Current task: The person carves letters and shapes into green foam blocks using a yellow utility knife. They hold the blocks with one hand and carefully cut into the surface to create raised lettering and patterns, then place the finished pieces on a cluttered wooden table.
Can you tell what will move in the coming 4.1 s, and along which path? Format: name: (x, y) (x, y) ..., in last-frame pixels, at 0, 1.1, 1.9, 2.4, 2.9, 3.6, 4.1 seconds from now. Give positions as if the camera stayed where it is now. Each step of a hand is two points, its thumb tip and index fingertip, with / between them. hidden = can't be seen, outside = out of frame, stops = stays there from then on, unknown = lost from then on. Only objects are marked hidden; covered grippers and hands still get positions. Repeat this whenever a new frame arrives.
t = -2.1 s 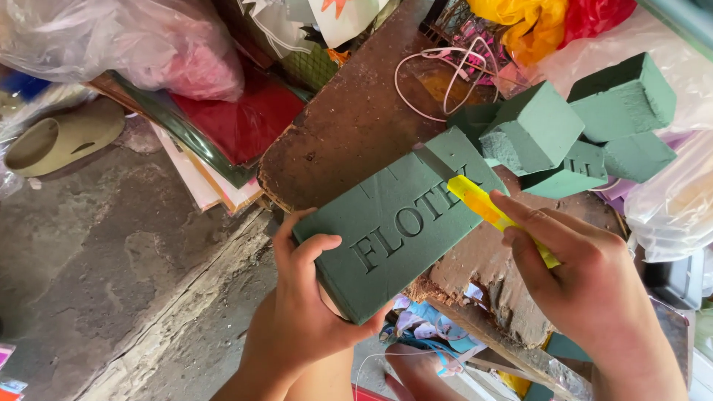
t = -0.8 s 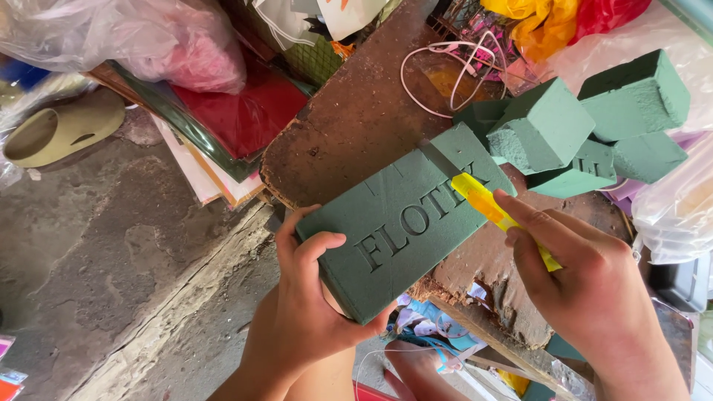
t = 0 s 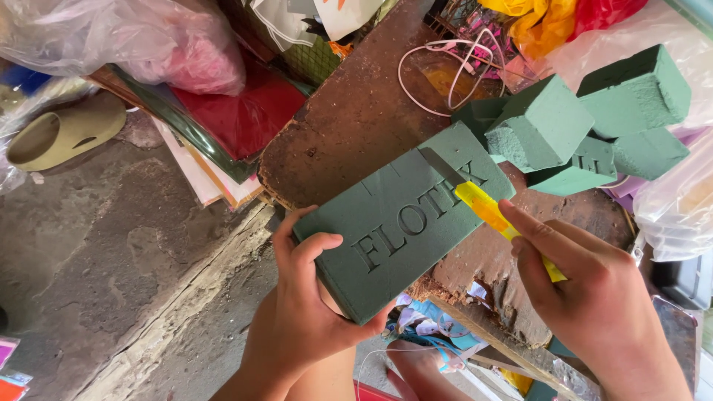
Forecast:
green FLOTEX foam block: (401, 223) (403, 222) (404, 220) (406, 219) (405, 218) (404, 226) (464, 302)
yellow utility knife: (495, 217) (517, 260) (507, 263) (505, 263) (488, 267) (515, 333) (525, 389)
left hand: (384, 308)/(336, 240) (382, 303)/(336, 240) (381, 307)/(335, 240) (381, 307)/(339, 239) (382, 306)/(338, 238) (386, 328)/(334, 253) (390, 382)/(383, 333)
right hand: (529, 242)/(506, 203) (550, 296)/(534, 253) (534, 292)/(525, 262) (529, 291)/(524, 262) (513, 296)/(503, 266) (523, 367)/(524, 331) outside/(504, 366)

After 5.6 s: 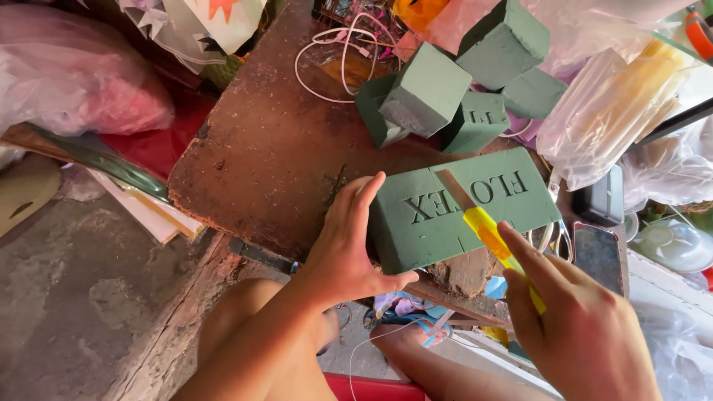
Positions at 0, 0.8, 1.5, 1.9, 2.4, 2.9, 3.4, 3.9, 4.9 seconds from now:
green FLOTEX foam block: (462, 211) (460, 208) (463, 209) (465, 209) (466, 209) (466, 208) (465, 207) (463, 202) (420, 217)
yellow utility knife: (494, 239) (485, 228) (486, 254) (487, 271) (482, 277) (478, 280) (460, 288) (458, 319) (556, 264)
left hand: (413, 275)/(380, 176) (415, 276)/(382, 175) (415, 276)/(382, 176) (416, 273)/(383, 175) (419, 271)/(382, 177) (418, 271)/(382, 176) (417, 273)/(384, 175) (410, 265)/(376, 169) (360, 265)/(326, 183)
right hand: (518, 278)/(505, 225) (507, 261)/(494, 212) (518, 292)/(501, 243) (527, 313)/(508, 260) (521, 321)/(502, 273) (508, 322)/(494, 281) (482, 337)/(473, 292) (462, 367)/(453, 321) (571, 310)/(574, 253)

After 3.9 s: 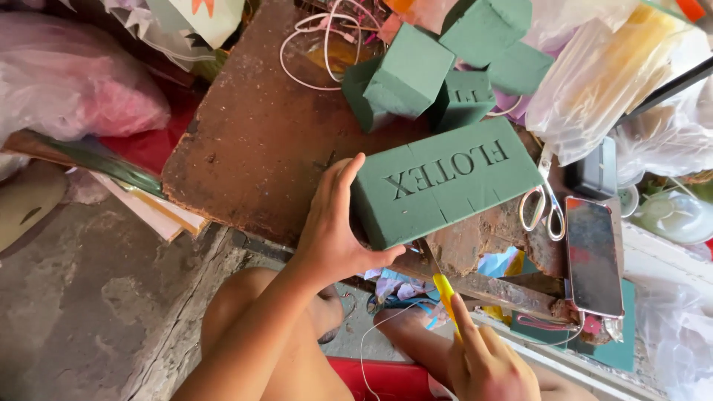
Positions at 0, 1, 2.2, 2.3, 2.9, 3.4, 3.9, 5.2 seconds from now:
green FLOTEX foam block: (446, 183) (402, 200) (404, 222) (401, 236) (424, 344) (409, 217) (422, 199) (421, 197)
yellow utility knife: (448, 299) (538, 239) (534, 337) (493, 339) (542, 350) (673, 294) (463, 284) (438, 256)
left hand: (399, 248)/(359, 155) (348, 249)/(308, 170) (381, 307)/(280, 233) (391, 331)/(272, 270) (338, 323)/(312, 229) (348, 252)/(303, 180) (373, 233)/(341, 172) (375, 228)/(343, 172)
right hand: (454, 345)/(443, 300) (553, 283)/(555, 227) (516, 353)/(494, 342) (482, 357)/(461, 348) outside/(487, 305) (642, 320)/(623, 272) (467, 318)/(479, 291) (446, 293)/(453, 262)

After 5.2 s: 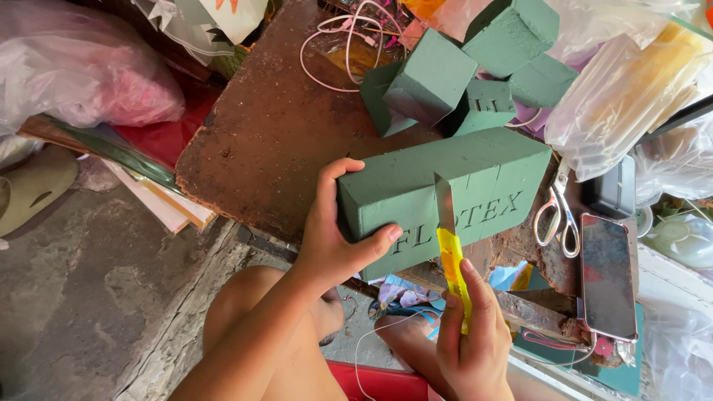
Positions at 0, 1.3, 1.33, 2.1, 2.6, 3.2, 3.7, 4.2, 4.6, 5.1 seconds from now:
green FLOTEX foam block: (441, 200) (442, 200) (442, 200) (444, 199) (435, 199) (428, 192) (421, 182) (418, 175) stops
yellow utility knife: (452, 262) (447, 275) (447, 276) (434, 289) (433, 286) (434, 281) (435, 263) (425, 252) (420, 254) (407, 261)
left hand: (392, 230)/(363, 171) (393, 227)/(362, 170) (393, 228)/(362, 170) (394, 225)/(362, 170) (383, 210)/(355, 166) (372, 197)/(345, 164) (377, 236)/(332, 132) (381, 238)/(338, 143) stops
right hand: (458, 300)/(467, 270) (452, 314)/(459, 281) (452, 314)/(459, 282) (436, 324)/(447, 297) (438, 323)/(447, 290) (441, 325)/(446, 286) (453, 312)/(449, 267) (442, 300)/(437, 255) (438, 302)/(430, 259) (424, 311)/(414, 268)

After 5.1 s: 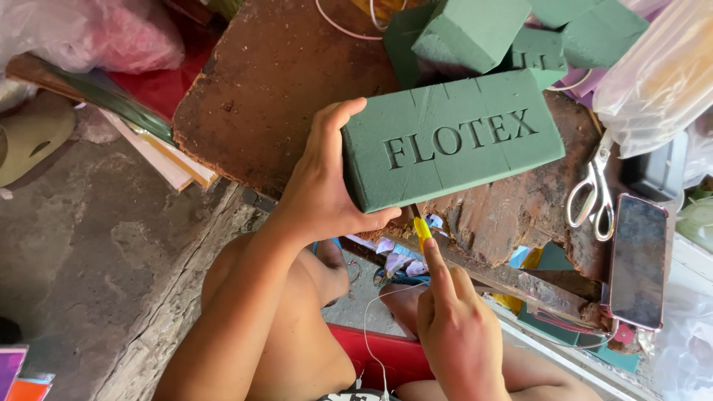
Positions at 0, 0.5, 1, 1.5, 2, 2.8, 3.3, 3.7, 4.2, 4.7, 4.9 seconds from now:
green FLOTEX foam block: (451, 140) (469, 190) (476, 210) (545, 297) (353, 189) (380, 190) (409, 204) stops
yellow utility knife: (424, 236) (505, 321) (520, 340) (643, 379) (574, 337) (489, 310) (487, 282) stops
left hand: (396, 209)/(359, 102) (398, 276)/(374, 173) (459, 158)/(435, 129) (525, 270)/(486, 213) (325, 259)/(282, 224) (322, 251)/(258, 155) (356, 279)/(285, 178) stops
right hand: (439, 289)/(432, 245) (482, 339)/(476, 336) (500, 349)/(497, 329) (591, 391)/(607, 350) (537, 348)/(544, 329) (488, 349)/(498, 308) (493, 330)/(498, 288) (495, 327)/(497, 283) (496, 326)/(498, 283) (506, 331)/(496, 281) (509, 332)/(497, 281)

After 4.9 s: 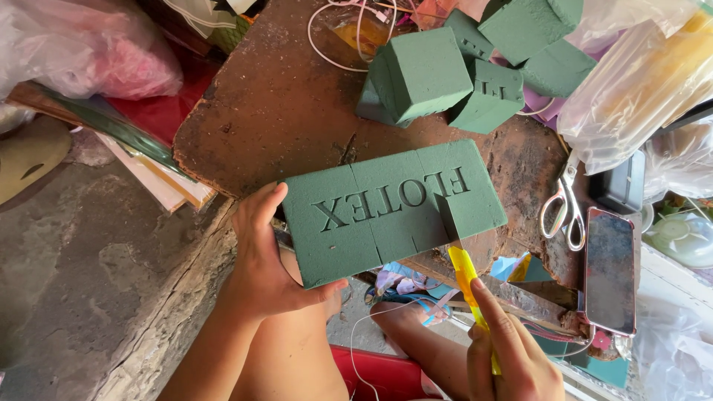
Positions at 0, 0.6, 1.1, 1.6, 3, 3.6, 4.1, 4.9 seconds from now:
green FLOTEX foam block: (393, 212) (393, 212) (393, 212) (393, 212) (381, 200) (433, 299) (461, 337) (511, 293)
yellow utility knife: (466, 277) (469, 272) (465, 266) (458, 265) (444, 304) outside stops
left hand: (342, 282)/(281, 187) (341, 281)/(281, 187) (343, 281)/(282, 187) (343, 280)/(283, 186) (327, 269)/(259, 177) (349, 380)/(304, 265) (386, 338)/(371, 223) (397, 196)/(397, 118)
right hand: (488, 330)/(475, 281) (497, 331)/(481, 282) (496, 332)/(476, 282) (491, 336)/(472, 284) (451, 346)/(450, 310) (567, 244)/(550, 217) (556, 375)/(556, 294) (592, 322)/(563, 282)

